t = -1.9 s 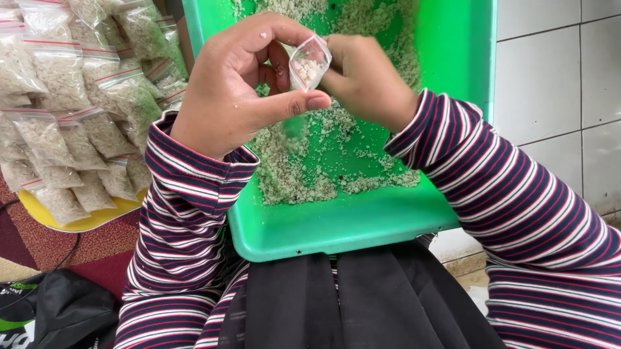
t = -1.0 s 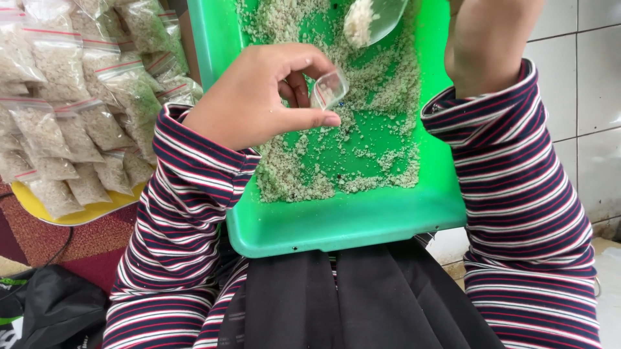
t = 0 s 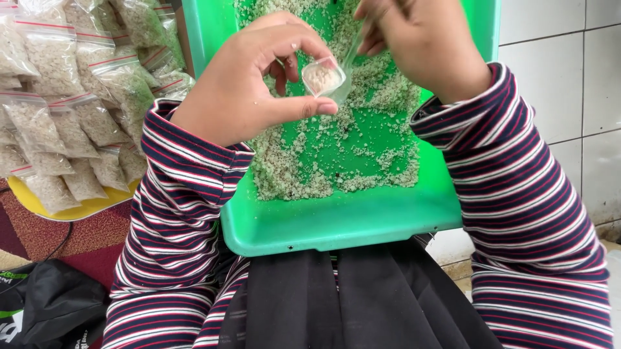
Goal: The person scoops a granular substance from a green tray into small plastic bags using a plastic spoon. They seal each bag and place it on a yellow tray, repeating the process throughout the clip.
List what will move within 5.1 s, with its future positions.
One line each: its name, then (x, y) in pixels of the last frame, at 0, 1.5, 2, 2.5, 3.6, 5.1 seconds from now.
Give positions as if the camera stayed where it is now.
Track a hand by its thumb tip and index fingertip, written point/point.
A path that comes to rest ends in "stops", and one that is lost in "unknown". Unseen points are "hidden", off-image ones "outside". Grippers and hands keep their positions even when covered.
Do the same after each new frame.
clear plastic spoon: (355, 47) (397, 43) (393, 70) (390, 90) (352, 42) (356, 96)
small clear zip bag: (326, 80) (322, 80) (322, 75) (322, 74) (315, 21) (312, 59)
left hand: (340, 107)/(327, 74) (335, 101)/(318, 73) (309, 62)/(329, 49) (311, 57)/(329, 45) (298, 21)/(288, 14) (309, 46)/(302, 51)
right hand: outside/(363, 18) (549, 15)/outside unknown

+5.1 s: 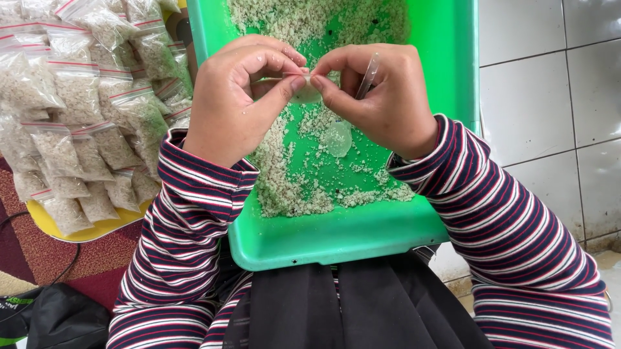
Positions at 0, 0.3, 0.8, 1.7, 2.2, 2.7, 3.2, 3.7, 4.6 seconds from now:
clear plastic spoon: (347, 118) (353, 120) (355, 121) (372, 124) (375, 133) (376, 137) (374, 138) (369, 125) (401, 112)
small clear zip bag: (307, 87) (307, 82) (304, 82) (308, 76) (313, 75) (321, 91) (325, 79) (327, 76) (319, 63)
left hand: (304, 76)/(297, 81) (299, 68)/(293, 74) (295, 66)/(290, 71) (321, 94)/(281, 107) (320, 105)/(292, 120) (330, 124)/(282, 131) (327, 114)/(288, 127) (326, 110)/(293, 127) (320, 96)/(283, 121)
right hand: (310, 76)/(316, 82) (312, 74)/(316, 69) (316, 69)/(319, 69) (327, 62)/(337, 80) (317, 84)/(330, 86) (315, 84)/(317, 85) (316, 85)/(314, 93) (359, 35)/(333, 55) (351, 49)/(358, 53)

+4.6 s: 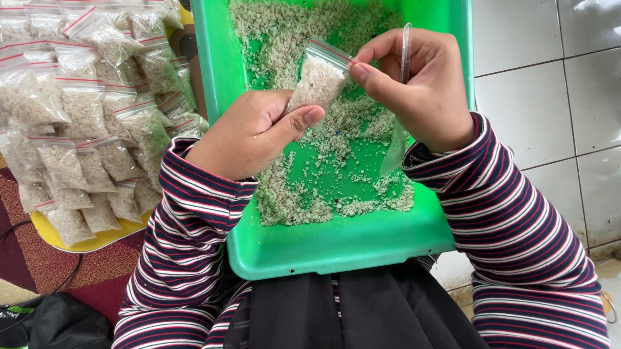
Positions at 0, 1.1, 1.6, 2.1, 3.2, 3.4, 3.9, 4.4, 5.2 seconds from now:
clear plastic spoon: (399, 126) (390, 130) (391, 121) (385, 135) (168, 139) (174, 133) (199, 100) (194, 105) (212, 104)
small clear zip bag: (318, 80) (322, 87) (325, 88) (322, 97) (107, 149) (118, 145) (122, 153) (115, 166) (115, 166)
small clear zip bag: hidden hidden hidden hidden hidden hidden (187, 102) (187, 102) (208, 95)
left hand: (319, 112)/(283, 135) (322, 117)/(285, 136) (323, 120)/(286, 138) (329, 131)/(288, 143) (84, 175)/(98, 200) (94, 165)/(103, 193) (98, 166)/(96, 199) (136, 143)/(131, 173) (205, 123)/(202, 126)
right hand: (349, 66)/(356, 70) (352, 56)/(346, 60) (353, 47)/(348, 52) (332, 93)/(333, 84) (95, 124)/(123, 110) (96, 120)/(117, 115) (132, 38)/(148, 65) (127, 33)/(150, 61) (160, 36)/(175, 58)

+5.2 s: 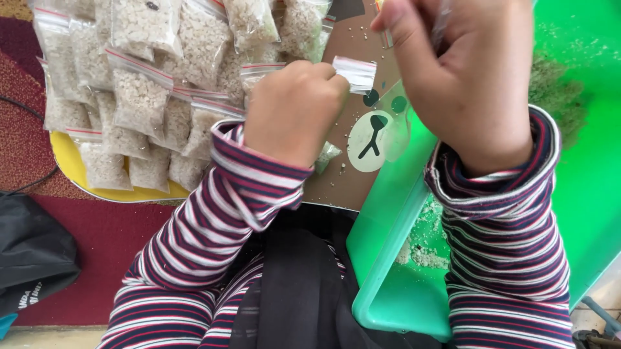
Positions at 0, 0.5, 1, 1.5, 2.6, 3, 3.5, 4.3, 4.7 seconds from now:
clear plastic spoon: (401, 121) (375, 109) (521, 276) (531, 254) (533, 214) (511, 220) (480, 207) (503, 211) hidden
small clear zip bag: (353, 76) (297, 108) (447, 235) (546, 262) (518, 199) (484, 211) (482, 212) (500, 209) (524, 181)
left hand: (324, 101)/(324, 107) (269, 131)/(270, 122) (403, 258)/(406, 237) (547, 274)/(558, 236) (511, 234)/(582, 183) (490, 213)/(512, 188) (503, 197)/(507, 203) (485, 199)/(480, 200) (481, 203)/(475, 206)
right hand: (391, 1)/(384, 36) outside (599, 195)/(505, 175) (564, 218)/(512, 213) (513, 196)/(521, 209) (500, 201)/(492, 210) (492, 195)/(480, 189) (505, 202)/(510, 197) (497, 205)/(491, 201)

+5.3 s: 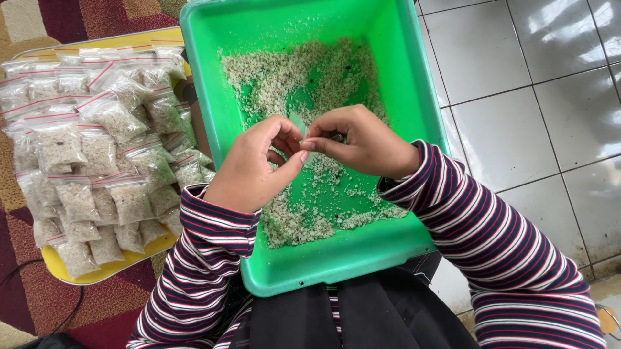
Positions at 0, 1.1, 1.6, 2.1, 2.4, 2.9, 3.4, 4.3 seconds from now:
clear plastic spoon: hidden (308, 163) (309, 168) (299, 108) (303, 106) (311, 104) (309, 113) (311, 114)
small clear zip bag: (299, 129) (304, 147) (301, 147) (295, 140) (291, 146) (320, 119) (316, 140) (296, 139)
left hand: (304, 153)/(298, 147) (310, 176)/(311, 126) (310, 163)/(306, 132) (305, 152)/(299, 131) (305, 156)/(300, 141) (309, 156)/(298, 141) (295, 155)/(300, 114) (310, 155)/(297, 123)
right hand: (302, 141)/(305, 150) (312, 143)/(318, 159) (314, 141)/(314, 158) (308, 145)/(300, 150) (303, 144)/(292, 147) (336, 98)/(325, 98) (326, 112)/(316, 117) (327, 101)/(306, 95)

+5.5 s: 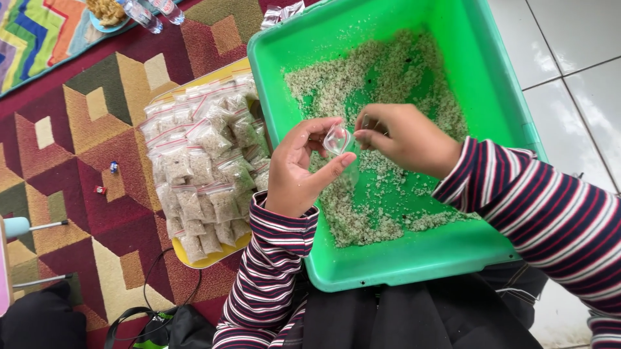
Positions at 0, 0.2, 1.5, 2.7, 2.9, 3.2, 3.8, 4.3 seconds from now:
clear plastic spoon: (351, 173) (355, 176) (397, 101) (370, 138) (371, 134) (373, 128) (375, 114) (398, 98)
small clear zip bag: (337, 142) (340, 143) (351, 152) (347, 143) (348, 145) (351, 150) (349, 147) (356, 152)
left hand: (357, 158)/(337, 118) (357, 159)/(341, 121) (367, 165)/(354, 140) (359, 156)/(345, 125) (361, 157)/(348, 127) (366, 163)/(350, 132) (364, 161)/(348, 130) (371, 168)/(357, 140)
right hand: (359, 132)/(360, 135) (353, 143)/(354, 152) (451, 42)/(429, 58) (373, 106)/(374, 116) (359, 136)/(357, 143) (360, 139)/(361, 153) (398, 70)/(389, 85) (457, 45)/(432, 58)

